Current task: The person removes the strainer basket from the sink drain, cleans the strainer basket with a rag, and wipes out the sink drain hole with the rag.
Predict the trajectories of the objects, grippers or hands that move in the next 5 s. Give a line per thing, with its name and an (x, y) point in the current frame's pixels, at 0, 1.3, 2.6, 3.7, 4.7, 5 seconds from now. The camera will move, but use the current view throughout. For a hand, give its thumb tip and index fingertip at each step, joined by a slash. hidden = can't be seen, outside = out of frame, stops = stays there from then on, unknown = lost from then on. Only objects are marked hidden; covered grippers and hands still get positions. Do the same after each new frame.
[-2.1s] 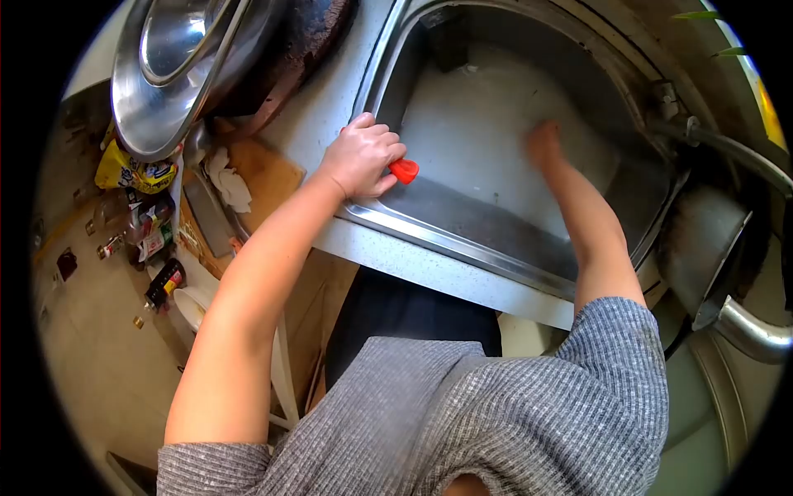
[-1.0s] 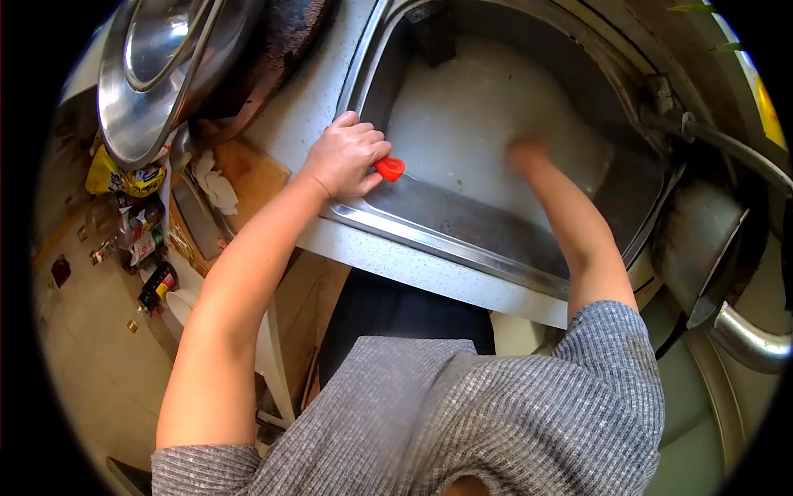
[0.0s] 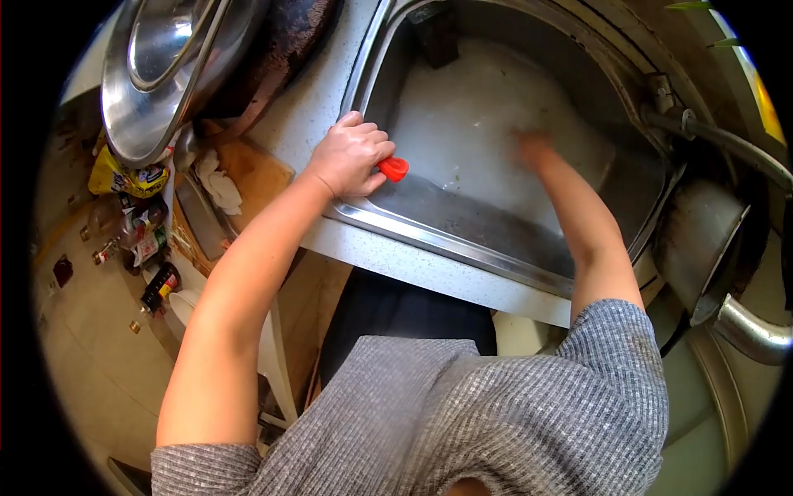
right hand: (517, 160)/(518, 145) (509, 159)/(518, 148) (503, 159)/(506, 153) (557, 202)/(589, 181) (525, 173)/(553, 156) (555, 174)/(571, 161)

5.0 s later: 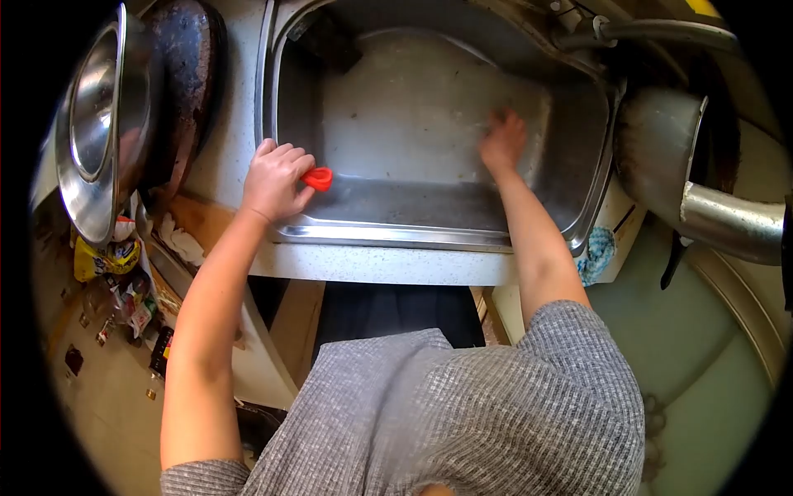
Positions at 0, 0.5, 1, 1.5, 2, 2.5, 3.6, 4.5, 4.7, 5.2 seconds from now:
right hand: (494, 133)/(507, 115) (467, 137)/(470, 127) (476, 155)/(477, 159) (479, 176)/(491, 166) (455, 145)/(464, 142) (452, 156)/(463, 152) (463, 134)/(480, 132) (426, 166)/(428, 170) (430, 130)/(425, 129) (365, 144)/(364, 142)

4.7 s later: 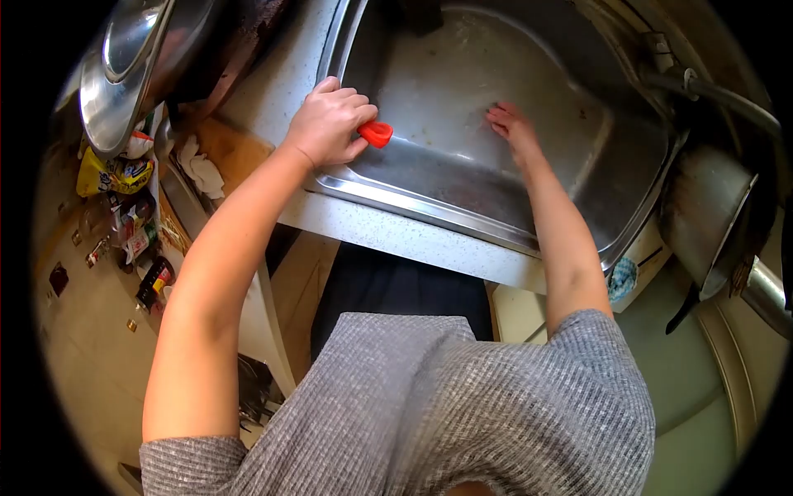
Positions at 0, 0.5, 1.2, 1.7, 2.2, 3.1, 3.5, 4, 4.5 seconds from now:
right hand: (491, 117)/(485, 115) (424, 112)/(423, 110) (408, 134)/(409, 99) (415, 117)/(412, 85) (449, 83)/(454, 61) (437, 59)/(432, 42) (432, 65)/(423, 46) (470, 99)/(463, 87) (425, 93)/(417, 67)

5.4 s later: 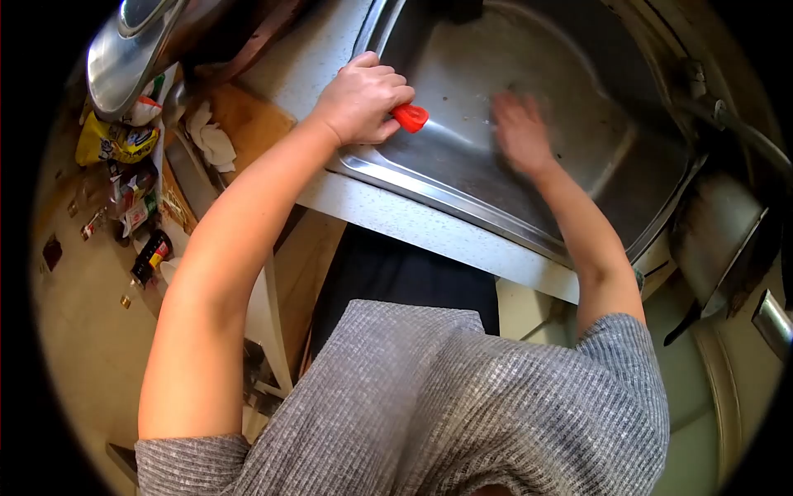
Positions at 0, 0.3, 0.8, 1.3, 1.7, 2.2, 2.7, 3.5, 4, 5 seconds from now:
right hand: (503, 129)/(496, 104) (463, 135)/(447, 112) (454, 128)/(441, 101) (484, 152)/(465, 129) (539, 105)/(551, 85) (533, 115)/(544, 94) (535, 110)/(540, 88) (542, 102)/(549, 84) (545, 107)/(550, 85) (527, 120)/(529, 103)

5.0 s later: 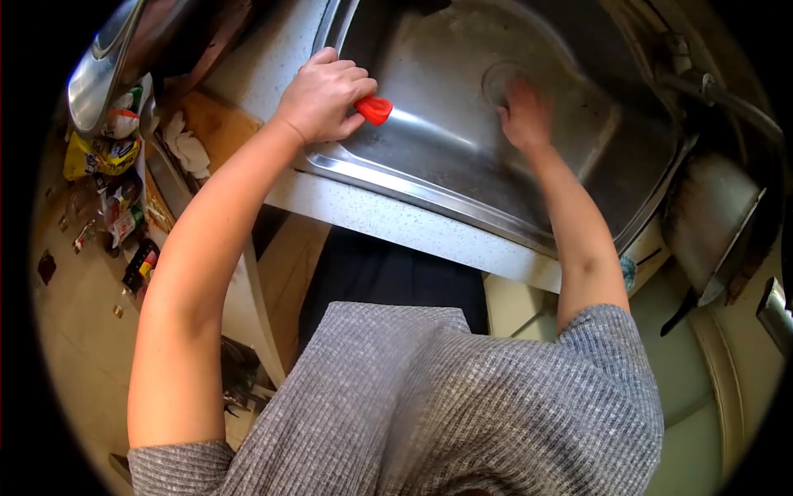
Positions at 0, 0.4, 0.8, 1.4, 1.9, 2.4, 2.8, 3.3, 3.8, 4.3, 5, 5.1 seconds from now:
right hand: (504, 107)/(505, 89) (511, 112)/(506, 93) (576, 123)/(597, 105) (514, 86)/(526, 63) (552, 154)/(549, 151) (512, 135)/(514, 143) (532, 81)/(536, 72) (480, 101)/(473, 83) (505, 91)/(505, 65) (510, 113)/(512, 92) (515, 113)/(515, 111) (513, 110)/(513, 107)

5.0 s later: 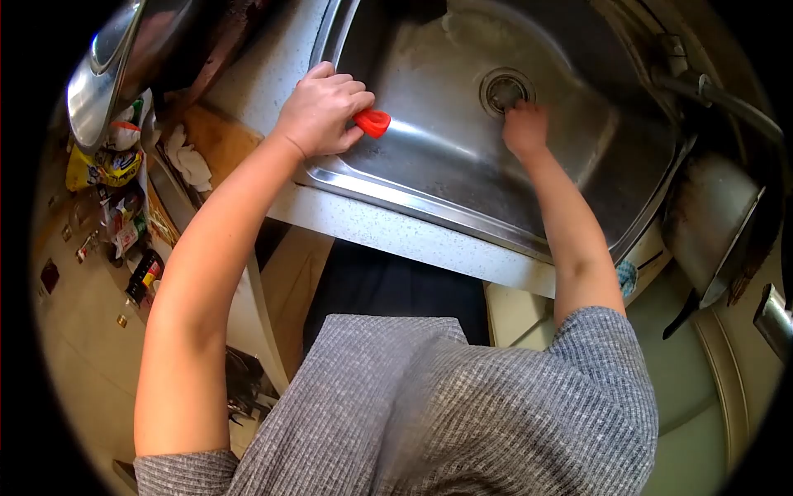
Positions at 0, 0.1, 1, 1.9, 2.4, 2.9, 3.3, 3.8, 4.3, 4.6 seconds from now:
round metal strainer basket: (506, 93) (506, 93) (503, 94) (505, 94) (510, 95) (537, 111) stops
right hand: (513, 120)/(514, 118) (511, 118)/(511, 114) (522, 116)/(520, 111) (498, 115)/(515, 114) (513, 115)/(518, 113) (537, 131)/(537, 126) (544, 137)/(540, 131) (484, 98)/(486, 90) (492, 79)/(492, 78) (518, 124)/(545, 94)

